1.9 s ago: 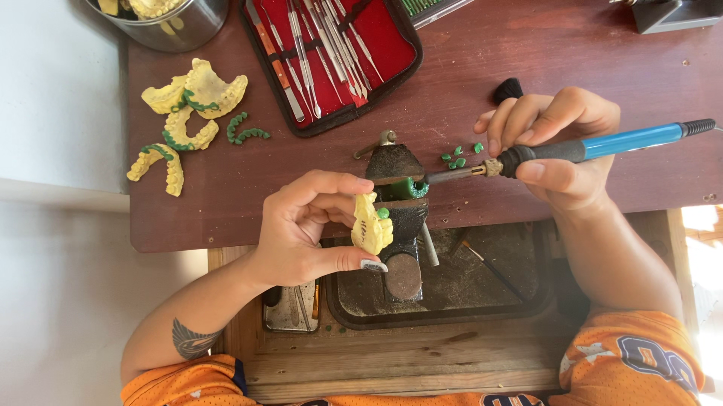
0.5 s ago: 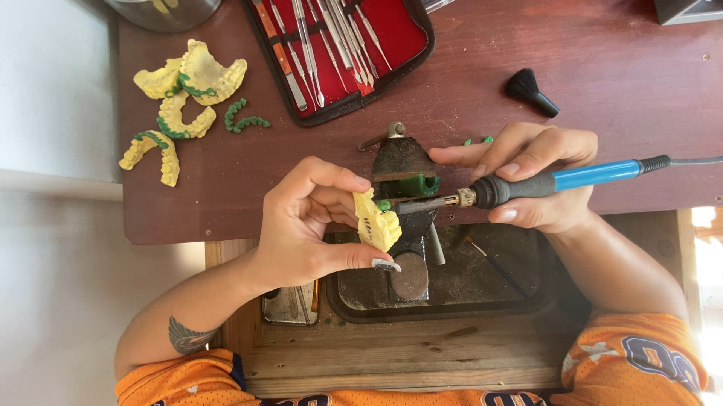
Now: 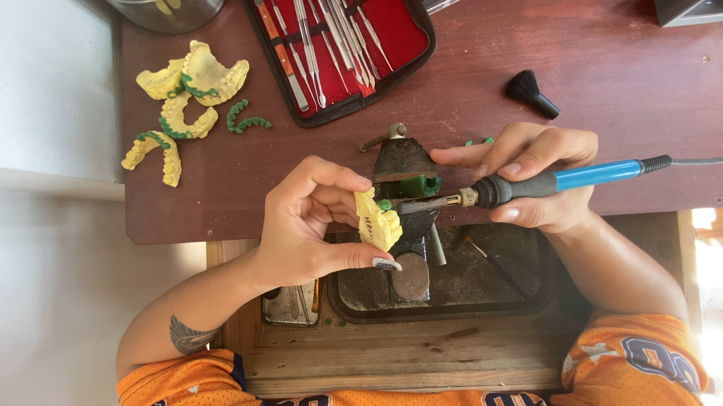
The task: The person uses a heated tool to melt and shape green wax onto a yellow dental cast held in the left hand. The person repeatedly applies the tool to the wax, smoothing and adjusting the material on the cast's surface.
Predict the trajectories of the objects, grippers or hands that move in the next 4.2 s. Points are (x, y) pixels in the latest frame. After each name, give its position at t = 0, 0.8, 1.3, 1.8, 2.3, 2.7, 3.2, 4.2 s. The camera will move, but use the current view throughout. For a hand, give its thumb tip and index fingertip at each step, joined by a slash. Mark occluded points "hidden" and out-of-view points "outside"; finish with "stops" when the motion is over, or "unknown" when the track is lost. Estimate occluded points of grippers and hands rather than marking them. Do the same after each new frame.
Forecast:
blue-handled soldering iron: (541, 184) (540, 183) (541, 184) (543, 183) (541, 185) (542, 184) (563, 173) (594, 150)
left hand: (379, 266)/(364, 191) (380, 266)/(364, 190) (380, 267)/(364, 191) (381, 265)/(363, 190) (381, 264)/(365, 189) (379, 265)/(364, 190) (380, 268)/(366, 192) (372, 267)/(373, 207)
right hand: (503, 216)/(514, 178) (503, 216)/(514, 178) (502, 215)/(515, 178) (507, 214)/(518, 177) (502, 215)/(515, 178) (501, 215)/(517, 178) (534, 204)/(537, 162) (553, 190)/(557, 140)

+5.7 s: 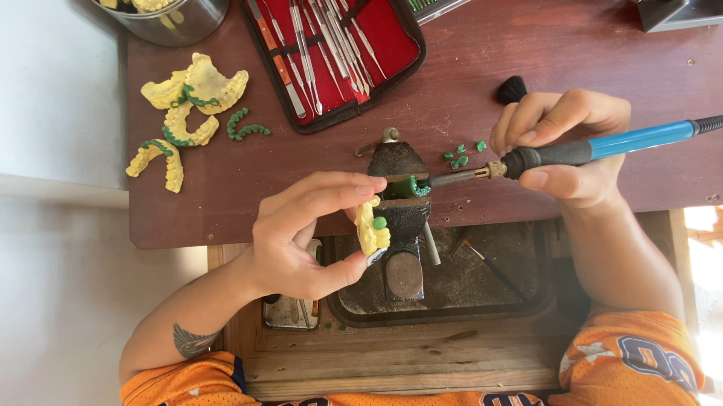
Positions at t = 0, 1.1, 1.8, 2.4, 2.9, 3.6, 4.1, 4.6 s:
blue-handled soldering iron: (576, 152) (574, 149) (538, 187) (535, 187) stops
left hand: (373, 245)/(368, 196) (363, 272)/(372, 207) (339, 253)/(380, 206) stops
right hand: (526, 178)/(534, 144) (528, 175)/(535, 142) (507, 226)/(507, 186) (504, 226)/(504, 186) (503, 228)/(503, 188) (507, 221)/(505, 182) stops

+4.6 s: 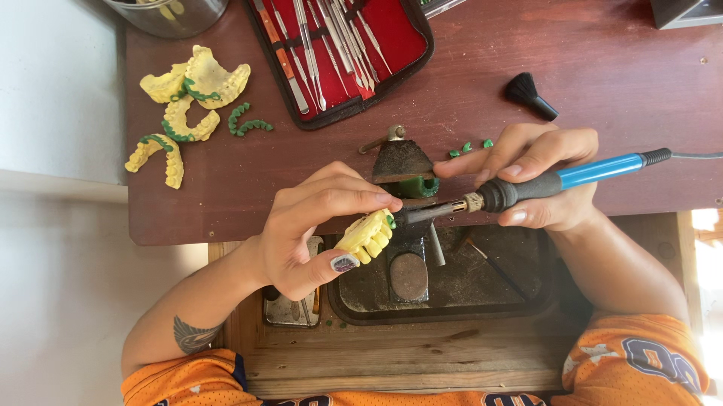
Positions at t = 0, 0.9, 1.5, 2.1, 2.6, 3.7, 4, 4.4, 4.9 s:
yellow dental cast with green wax tooth: (367, 236) (368, 239) (376, 229) (377, 226) (380, 229) (385, 230) (385, 232) stops
blue-handled soldering iron: (544, 184) (558, 176) (595, 157) (588, 155) (586, 154) (586, 152) (587, 151) (584, 150) (564, 187)
left hand: (347, 254)/(386, 208) (350, 262)/(383, 209) (370, 242)/(368, 224) (383, 244)/(361, 207) (377, 238)/(367, 227) (379, 231)/(377, 236) (391, 244)/(377, 237) (378, 242)/(379, 236) (385, 244)/(384, 239)
right hand: (512, 220)/(514, 179) (527, 211)/(528, 169) (555, 183)/(558, 145) (543, 175)/(551, 141) (539, 173)/(550, 139) (540, 170)/(549, 140) (543, 166)/(549, 138) (541, 167)/(548, 138) (533, 221)/(531, 179)

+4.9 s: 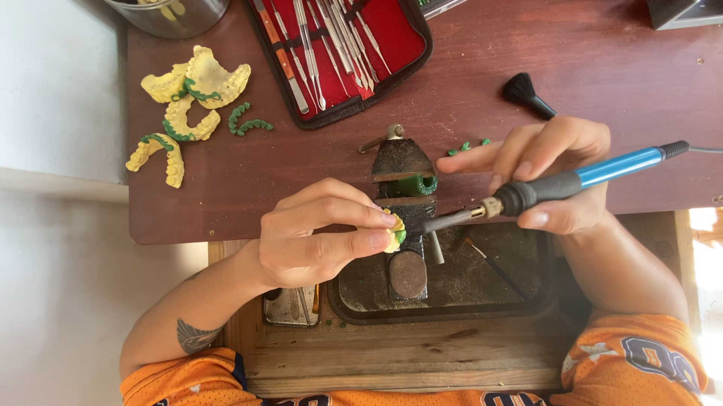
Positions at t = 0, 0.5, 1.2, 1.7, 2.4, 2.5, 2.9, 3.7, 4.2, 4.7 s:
blue-handled soldering iron: (560, 185) (557, 190) (554, 191) (553, 189) (552, 189) (551, 190) (553, 188) (552, 189) (553, 188) (579, 170)
right hand: (531, 220)/(529, 178) (520, 227)/(524, 189) (513, 230)/(522, 191) (516, 225)/(521, 187) (514, 223)/(519, 186) (514, 226)/(517, 188) (517, 223)/(519, 186) (517, 226)/(519, 186) (515, 222)/(520, 184) (545, 200)/(548, 162)

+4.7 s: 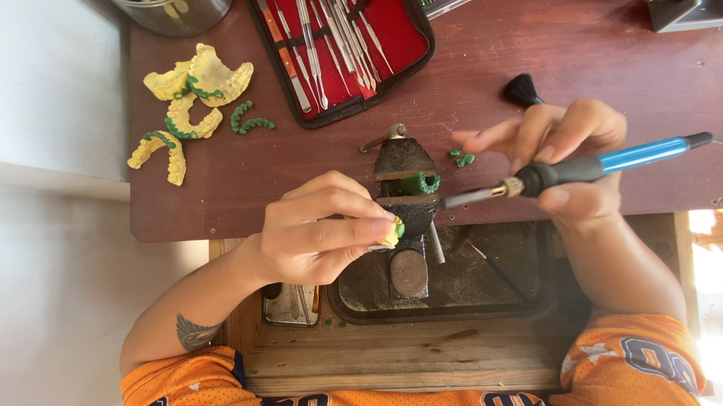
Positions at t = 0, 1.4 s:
blue-handled soldering iron: (581, 169) (580, 153)
right hand: (546, 198)/(550, 161) (537, 171)/(552, 143)

